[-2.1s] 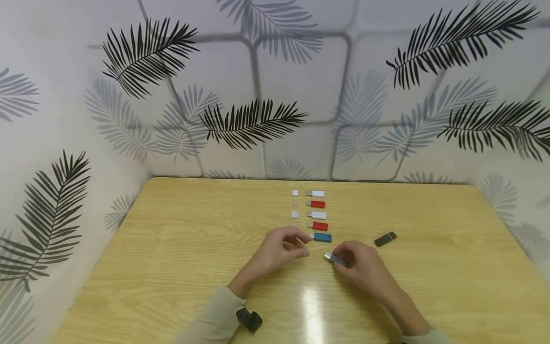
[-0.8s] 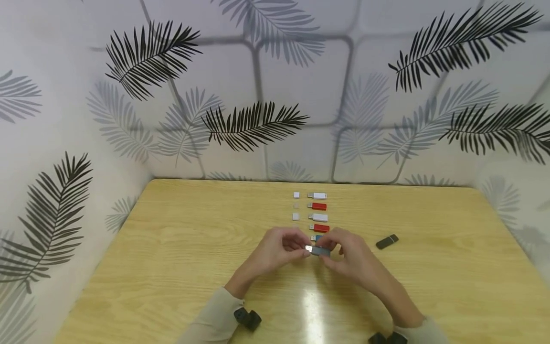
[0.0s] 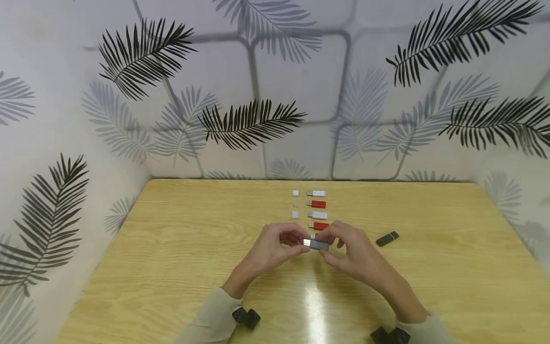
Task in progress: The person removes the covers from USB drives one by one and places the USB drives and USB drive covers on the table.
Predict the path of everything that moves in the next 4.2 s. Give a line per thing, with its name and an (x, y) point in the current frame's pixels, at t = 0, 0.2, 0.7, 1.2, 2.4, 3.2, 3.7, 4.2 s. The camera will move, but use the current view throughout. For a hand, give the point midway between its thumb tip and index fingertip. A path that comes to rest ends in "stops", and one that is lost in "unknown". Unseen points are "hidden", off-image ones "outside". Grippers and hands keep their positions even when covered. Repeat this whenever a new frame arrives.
gray USB drive: (316, 245) (317, 244) (320, 244) (321, 245) (345, 236) (341, 235) (336, 239) (329, 243)
clear USB cap: (307, 243) (308, 242) (309, 242) (307, 243) (294, 230) (294, 232) (291, 238) (292, 244)
left hand: (309, 238) (309, 239) (311, 238) (311, 239) (296, 227) (296, 228) (294, 233) (293, 238)
right hand: (317, 242) (318, 241) (320, 241) (321, 242) (344, 234) (340, 233) (336, 236) (329, 240)

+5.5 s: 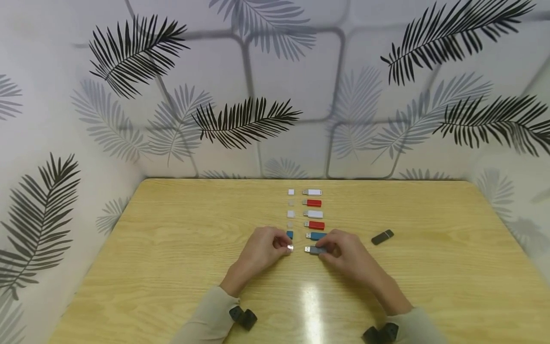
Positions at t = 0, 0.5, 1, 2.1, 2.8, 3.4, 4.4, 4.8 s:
left hand: (292, 242) (292, 242) (292, 241) (291, 242) (291, 234) (297, 232) (313, 232) (322, 234)
right hand: (316, 246) (315, 246) (315, 245) (320, 242) (326, 235) (344, 232) (374, 233) (377, 234)

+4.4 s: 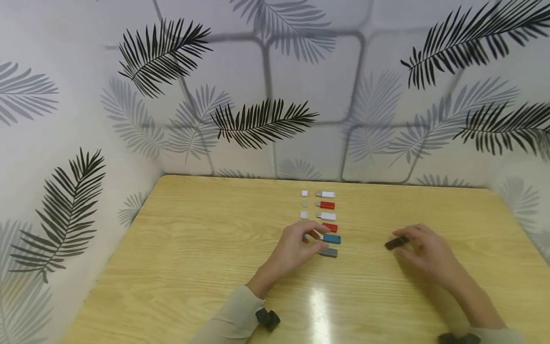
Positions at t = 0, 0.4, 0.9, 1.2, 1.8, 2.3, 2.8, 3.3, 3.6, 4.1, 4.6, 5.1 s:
black USB drive: (394, 244) (394, 245) (388, 243) (386, 244) (374, 241) (364, 244) (354, 242) (349, 237) (344, 237) (339, 240) (335, 244) (331, 239)
black USB cap: (404, 239) (404, 241) (401, 246) (398, 247) (387, 245) (377, 246) (365, 237) (358, 229) (351, 228) (344, 231) (338, 234) (326, 228)
left hand: (327, 234) (335, 236) (345, 236) (352, 237) (360, 236) (355, 237) (347, 240) (341, 236) (338, 236) (334, 238) (333, 234) (325, 226)
right hand: (388, 237) (391, 238) (389, 243) (386, 243) (376, 241) (366, 242) (358, 233) (350, 225) (346, 223) (342, 226) (337, 230) (332, 235)

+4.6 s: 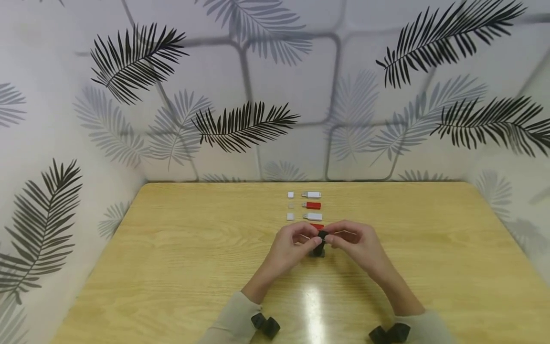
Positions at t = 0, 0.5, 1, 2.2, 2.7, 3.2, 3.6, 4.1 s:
black USB drive: (320, 244) (316, 239) (315, 237) (328, 237) (329, 239) (329, 239) (334, 235) (349, 228)
black USB cap: (322, 234) (311, 228) (311, 227) (314, 235) (314, 237) (313, 237) (302, 230) (289, 223)
left hand: (318, 234) (310, 227) (310, 223) (317, 233) (317, 234) (314, 234) (301, 227) (290, 221)
right hand: (322, 230) (317, 234) (317, 235) (325, 235) (326, 237) (326, 237) (335, 234) (347, 229)

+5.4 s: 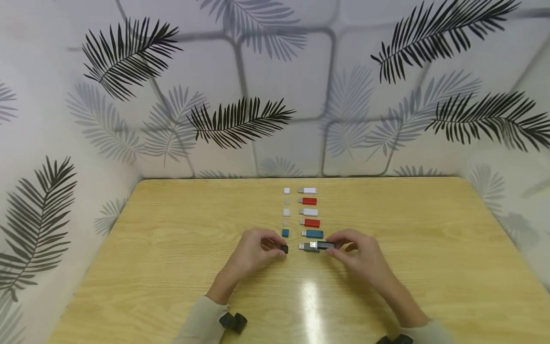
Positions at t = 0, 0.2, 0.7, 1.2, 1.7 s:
black USB drive: (323, 246) (319, 252) (315, 260) stops
right hand: (324, 242) (321, 247) (315, 254) stops

